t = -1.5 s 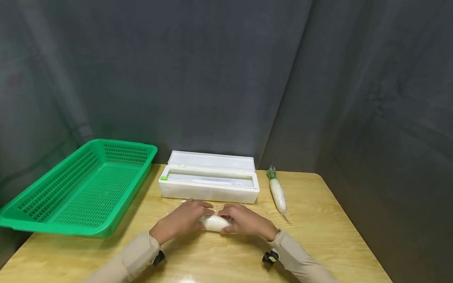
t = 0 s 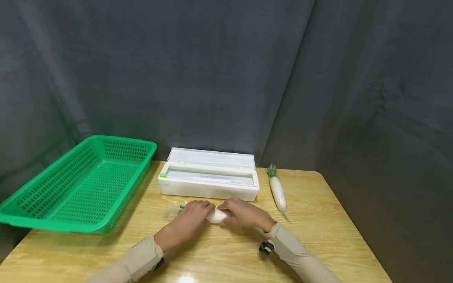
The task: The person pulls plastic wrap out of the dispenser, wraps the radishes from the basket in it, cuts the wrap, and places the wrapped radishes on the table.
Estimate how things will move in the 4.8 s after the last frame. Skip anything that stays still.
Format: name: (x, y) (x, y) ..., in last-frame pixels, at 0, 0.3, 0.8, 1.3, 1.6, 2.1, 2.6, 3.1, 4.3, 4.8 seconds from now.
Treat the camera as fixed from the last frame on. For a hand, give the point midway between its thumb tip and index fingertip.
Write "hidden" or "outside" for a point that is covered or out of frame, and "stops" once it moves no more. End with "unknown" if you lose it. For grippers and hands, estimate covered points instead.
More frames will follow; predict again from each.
right hand: (222, 224) (223, 219) (223, 218) (225, 221) (225, 217) (224, 222) (239, 227) (241, 227) (247, 215) (244, 210)

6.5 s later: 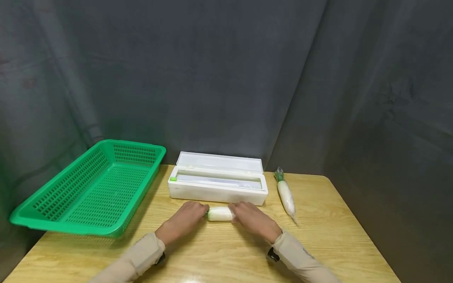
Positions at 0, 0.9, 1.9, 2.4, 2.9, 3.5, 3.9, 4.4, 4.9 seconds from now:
white radish in plastic wrap: (223, 214) (223, 214) (222, 214) (222, 215) (223, 217) (235, 213) (241, 211) (250, 204) (259, 196)
left hand: (202, 216) (207, 221) (210, 215) (216, 216) (219, 217) (218, 207) (205, 193) (188, 180) (183, 179)
right hand: (235, 220) (235, 220) (232, 217) (233, 223) (229, 222) (241, 218) (248, 216) (255, 209) (265, 202)

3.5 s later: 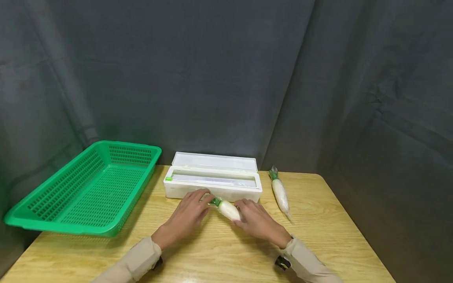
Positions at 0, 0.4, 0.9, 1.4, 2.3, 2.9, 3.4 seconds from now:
white radish in plastic wrap: (230, 211) (236, 209) (245, 202) (254, 194) (271, 187) (266, 187) (265, 187)
left hand: (213, 205) (200, 192) (183, 180) (179, 178) stops
right hand: (236, 216) (242, 214) (250, 207) (259, 200) (276, 191) (271, 194) (269, 196)

